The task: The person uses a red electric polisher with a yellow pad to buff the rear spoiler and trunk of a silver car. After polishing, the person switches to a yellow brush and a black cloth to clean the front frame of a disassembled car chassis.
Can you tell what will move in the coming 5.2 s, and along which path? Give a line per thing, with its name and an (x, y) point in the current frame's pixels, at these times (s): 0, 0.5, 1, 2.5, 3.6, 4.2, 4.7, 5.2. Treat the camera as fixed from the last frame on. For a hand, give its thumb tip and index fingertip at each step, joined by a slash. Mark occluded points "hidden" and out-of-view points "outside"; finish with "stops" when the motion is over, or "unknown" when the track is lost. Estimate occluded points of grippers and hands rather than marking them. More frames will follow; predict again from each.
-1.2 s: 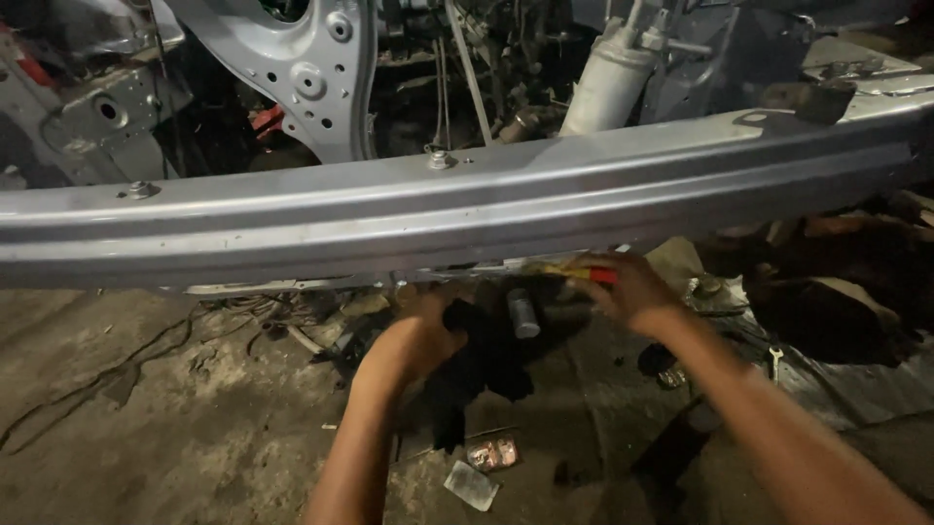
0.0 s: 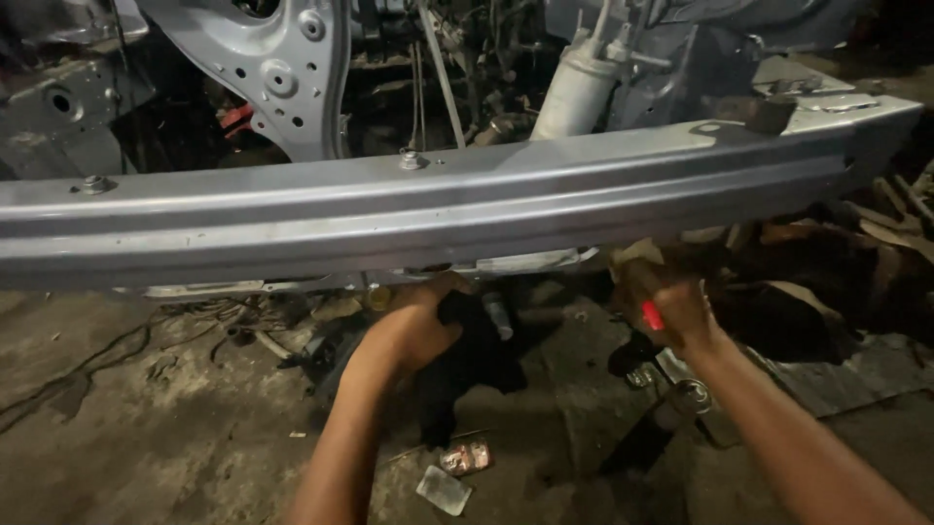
yellow brush with red tip: (642, 299) (654, 305) (668, 331) (512, 252) (353, 216) (327, 245) (400, 288) (453, 345)
black cloth: (464, 362) (515, 343) (518, 350) (514, 384) (616, 253) (564, 237) (592, 259) (592, 273)
left hand: (460, 329)/(468, 290) (502, 321)/(516, 273) (513, 330)/(529, 276) (496, 319)/(477, 250) (389, 237)/(380, 221) (346, 264)/(347, 256) (401, 296)/(398, 266) (445, 341)/(462, 304)
right hand: (659, 310)/(662, 300) (644, 304)/(651, 302) (647, 319)/(641, 320) (504, 358)/(529, 238) (625, 213)/(631, 177) (522, 255)/(563, 237) (608, 223)/(635, 209) (605, 231)/(632, 220)

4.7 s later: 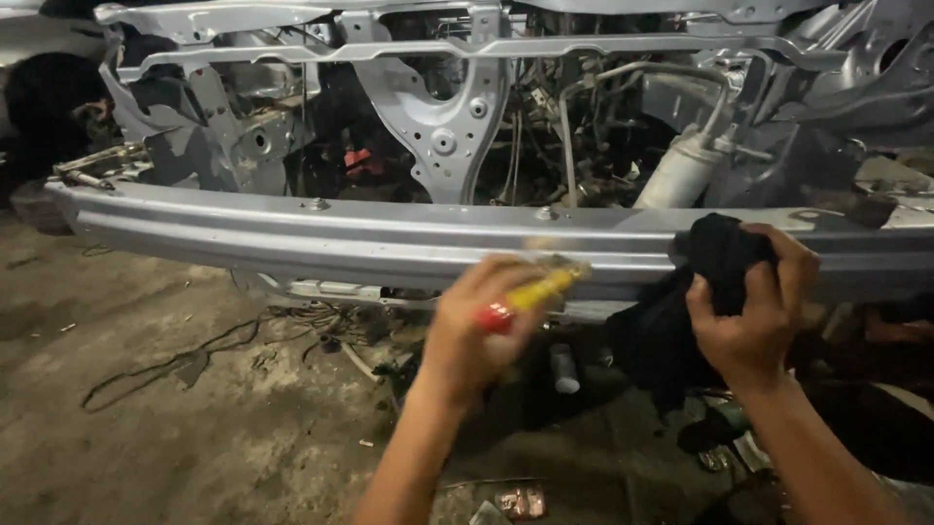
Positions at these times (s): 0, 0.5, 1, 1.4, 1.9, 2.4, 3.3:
yellow brush with red tip: (534, 293) (566, 347) (347, 269) (384, 272) (456, 283) (511, 287) (583, 294)
black cloth: (689, 299) (687, 312) (683, 315) (683, 321) (672, 312) (737, 313) (814, 336)
left hand: (532, 300)/(537, 275) (558, 344)/(579, 314) (361, 283)/(363, 254) (420, 281)/(406, 281) (491, 284)/(480, 274) (544, 299)/(528, 283) (632, 306)/(602, 291)
right hand: (707, 269)/(733, 261) (703, 277)/(729, 270) (699, 284)/(726, 268) (692, 285)/(725, 275) (664, 298)/(679, 307) (736, 307)/(751, 290) (803, 329)/(874, 308)

